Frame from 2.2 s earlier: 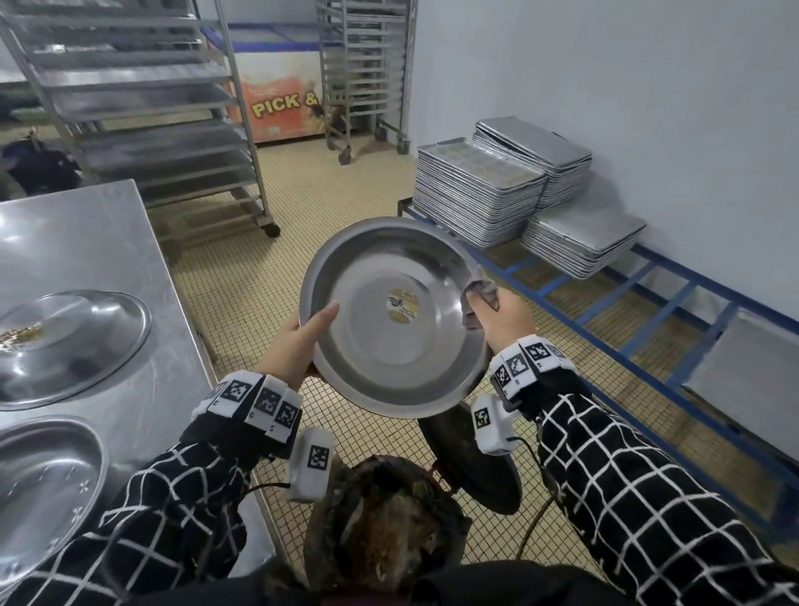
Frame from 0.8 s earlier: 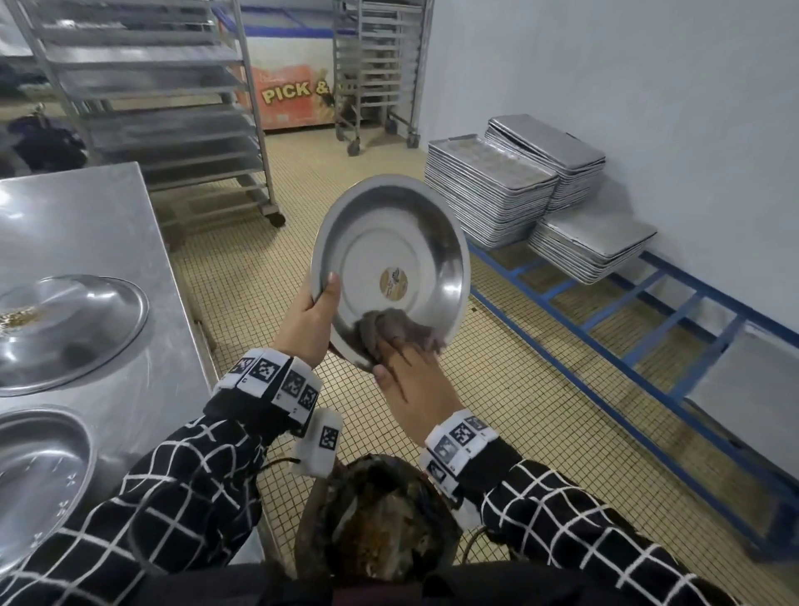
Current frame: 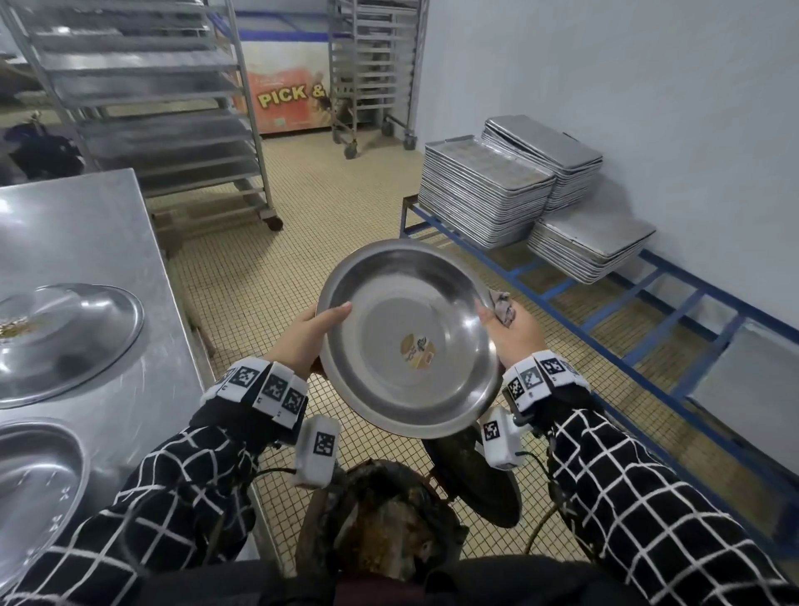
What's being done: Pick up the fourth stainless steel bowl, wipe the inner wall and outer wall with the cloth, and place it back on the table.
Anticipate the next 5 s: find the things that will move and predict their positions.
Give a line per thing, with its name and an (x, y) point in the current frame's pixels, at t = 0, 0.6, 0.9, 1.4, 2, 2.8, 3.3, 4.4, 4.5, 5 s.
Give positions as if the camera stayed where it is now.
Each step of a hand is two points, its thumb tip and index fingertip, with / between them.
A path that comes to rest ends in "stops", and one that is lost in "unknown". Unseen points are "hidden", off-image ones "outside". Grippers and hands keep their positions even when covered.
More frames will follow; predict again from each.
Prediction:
stainless steel bowl with sticker: (409, 337) (382, 282) (385, 300) (381, 305) (416, 340) (422, 333) (425, 266) (408, 299) (414, 284) (402, 326)
grey-brown cloth: (502, 309) (489, 318) (387, 361) (389, 376) (485, 302) (520, 311) (516, 313) (506, 321) (498, 324) (506, 308)
left hand: (353, 306)/(361, 323) (333, 309)/(335, 300) (333, 302)/(334, 293) (327, 305)/(332, 295) (360, 324)/(367, 332) (355, 311)/(375, 323) (371, 280)/(389, 290) (338, 298)/(366, 309) (367, 307)/(391, 320) (324, 295)/(348, 307)
right hand: (480, 309)/(485, 315) (487, 312)/(484, 320) (373, 379)/(375, 354) (371, 384)/(356, 371) (476, 320)/(478, 300) (504, 303)/(508, 305) (507, 290)/(516, 287) (496, 306)/(501, 303) (486, 308)/(497, 304) (486, 302)/(492, 296)

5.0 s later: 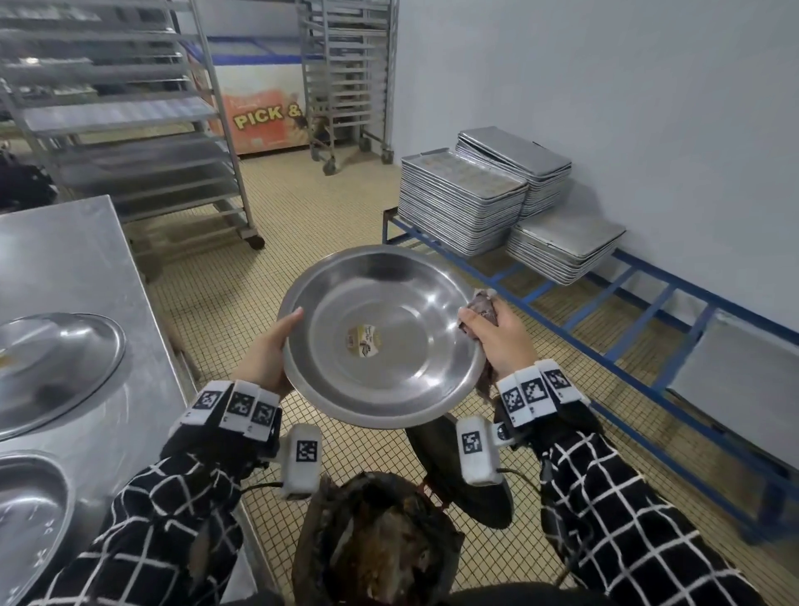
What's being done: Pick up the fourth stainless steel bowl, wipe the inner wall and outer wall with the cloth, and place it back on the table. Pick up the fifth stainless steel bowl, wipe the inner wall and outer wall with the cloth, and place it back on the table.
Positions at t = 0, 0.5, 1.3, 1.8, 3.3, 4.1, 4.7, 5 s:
stainless steel bowl with sticker: (383, 335) (371, 281) (345, 277) (322, 309) outside outside outside outside
grey-brown cloth: (481, 311) (462, 302) (404, 393) (339, 352) outside outside outside outside
left hand: (306, 309)/(330, 319) (343, 316)/(356, 323) (299, 297)/(304, 293) (262, 307)/(273, 297) outside outside outside outside
right hand: (461, 307)/(467, 301) (447, 297)/(458, 282) (412, 351)/(407, 360) (346, 367)/(345, 339) outside outside outside outside

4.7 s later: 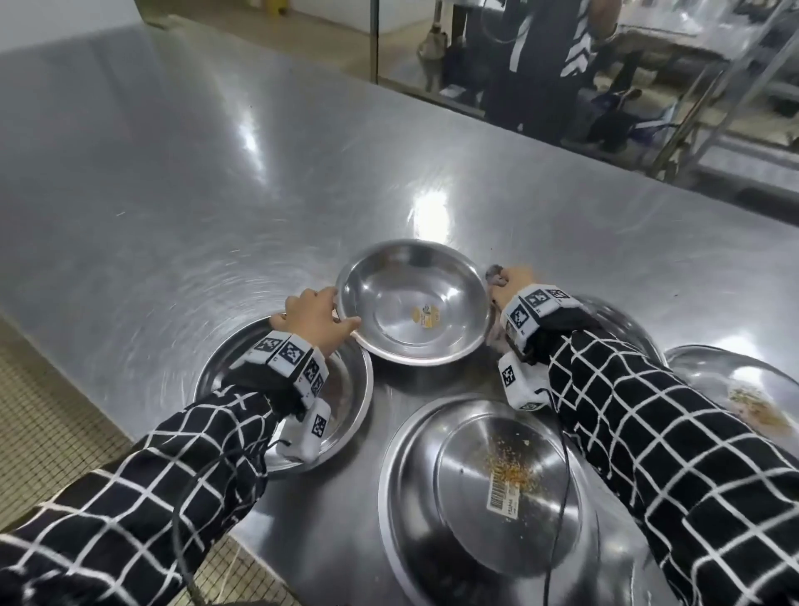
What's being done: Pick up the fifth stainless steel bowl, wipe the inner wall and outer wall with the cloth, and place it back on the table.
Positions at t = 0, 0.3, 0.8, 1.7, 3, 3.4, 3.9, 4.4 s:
stainless steel bowl with sticker: (743, 400) (743, 400) (743, 400) (736, 430) outside outside outside outside
grey-brown cloth: (497, 280) (565, 315) outside outside outside outside outside outside
left hand: (362, 315)/(343, 292) (441, 310)/(425, 283) (681, 420)/(651, 396) (700, 385)/(689, 400) outside outside outside outside
right hand: (491, 284)/(495, 298) (570, 293)/(568, 279) outside outside outside unknown

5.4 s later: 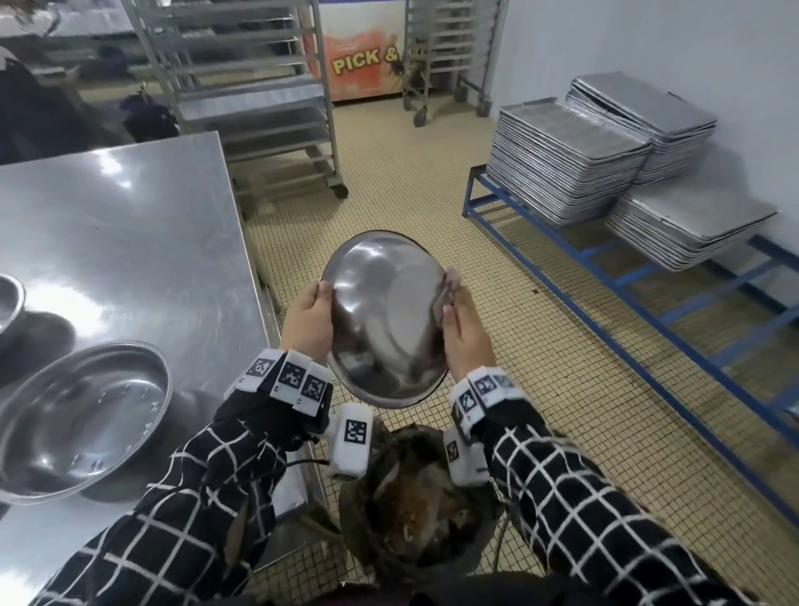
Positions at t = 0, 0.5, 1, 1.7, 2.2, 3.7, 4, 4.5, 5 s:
stainless steel bowl with sticker: (387, 319) (401, 310) (416, 299) (379, 327) (373, 334) (401, 339) (405, 325) (399, 320) (407, 333)
grey-brown cloth: (446, 296) (443, 262) (438, 269) (373, 277) (423, 282) (408, 295) (474, 298) (440, 263) (492, 329)
left hand: (323, 284)/(343, 295) (350, 283)/(360, 288) (363, 278)/(369, 277) (345, 275)/(360, 289) (352, 278)/(354, 303) (376, 279)/(382, 298) (360, 262)/(372, 284) (365, 257)/(373, 285) (348, 273)/(362, 290)
right hand: (438, 310)/(448, 279) (443, 272)/(452, 242) (413, 286)/(447, 245) (373, 299)/(367, 275) (415, 293)/(415, 274) (402, 309)/(406, 286) (472, 307)/(470, 302) (423, 272)/(439, 257) (497, 314)/(489, 317)

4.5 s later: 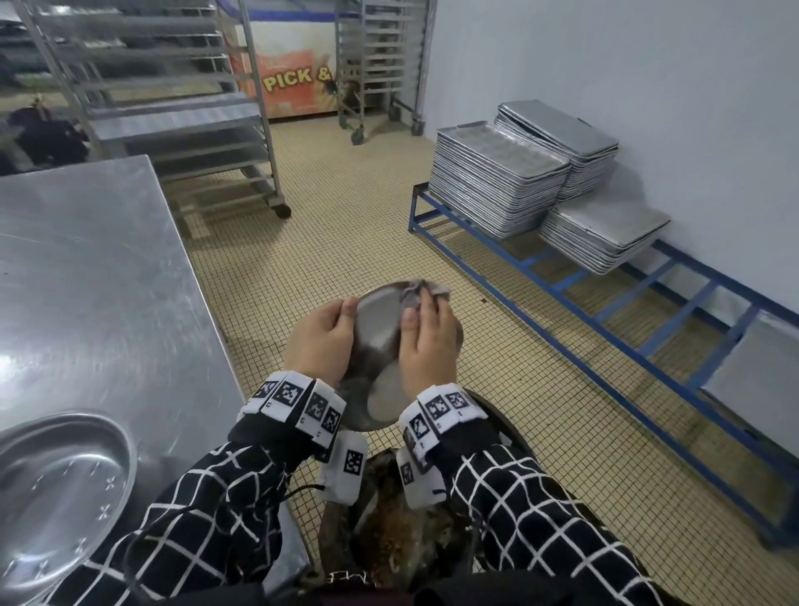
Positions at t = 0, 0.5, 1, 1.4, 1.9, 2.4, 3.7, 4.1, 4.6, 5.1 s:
stainless steel bowl with sticker: (390, 356) (395, 367) (401, 394) (407, 383) (398, 355) (398, 351) (409, 366) (404, 355) (396, 352) (393, 349)
grey-brown cloth: (424, 296) (474, 354) (426, 331) (408, 328) (462, 325) (466, 310) (383, 327) (483, 336) (458, 290) (414, 291)
left hand: (351, 297)/(360, 324) (333, 313)/(346, 328) (385, 336)/(385, 351) (373, 319)/(380, 342) (346, 299)/(363, 322) (347, 288)/(363, 321) (362, 311)/(376, 328) (346, 304)/(364, 317) (351, 295)/(370, 318) (354, 297)/(370, 319)
right hand: (411, 307)/(421, 289) (478, 339)/(468, 341) (422, 328)/(420, 330) (396, 353)/(399, 331) (453, 327)/(450, 319) (468, 313)/(462, 314) (383, 348)/(387, 317) (485, 332)/(488, 329) (444, 300)/(446, 292) (401, 318)/(404, 295)

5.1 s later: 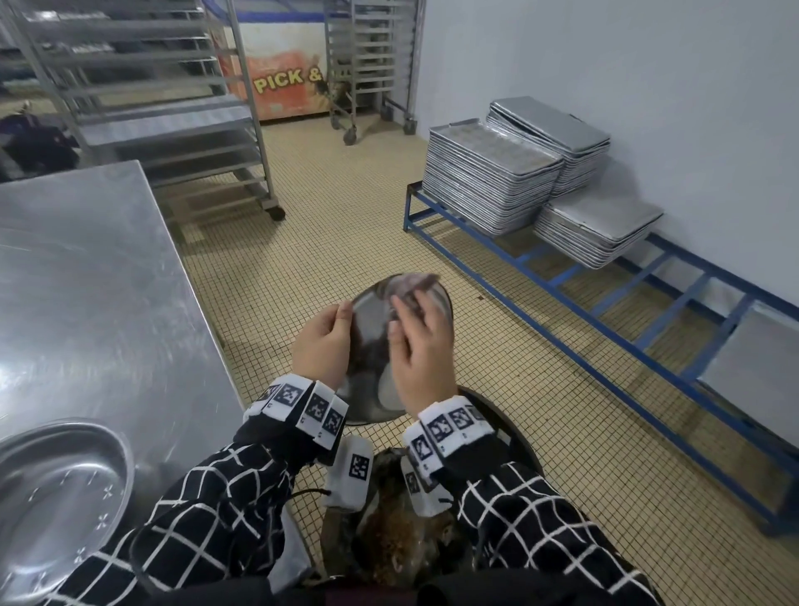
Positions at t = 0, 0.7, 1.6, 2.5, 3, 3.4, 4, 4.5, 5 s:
stainless steel bowl with sticker: (390, 350) (413, 354) (430, 355) (407, 310) (394, 299) (411, 313) (418, 295) (412, 271) (425, 278)
grey-brown cloth: (409, 291) (497, 342) (428, 299) (439, 374) (470, 400) (440, 303) (441, 347) (407, 368) (401, 337)
left hand: (350, 299)/(365, 321) (342, 319)/(352, 326) (370, 301)/(385, 318) (374, 330)/(363, 307) (346, 324)/(345, 326) (360, 306)/(368, 324) (364, 294)/(371, 301) (362, 291)/(369, 301) (362, 284)/(379, 294)
right hand: (397, 319)/(399, 295) (497, 328)/(489, 336) (431, 325)/(433, 301) (462, 347)/(459, 339) (479, 350)/(469, 359) (444, 306)/(442, 284) (450, 328)/(442, 308) (409, 366)/(399, 350) (395, 367)/(394, 329)

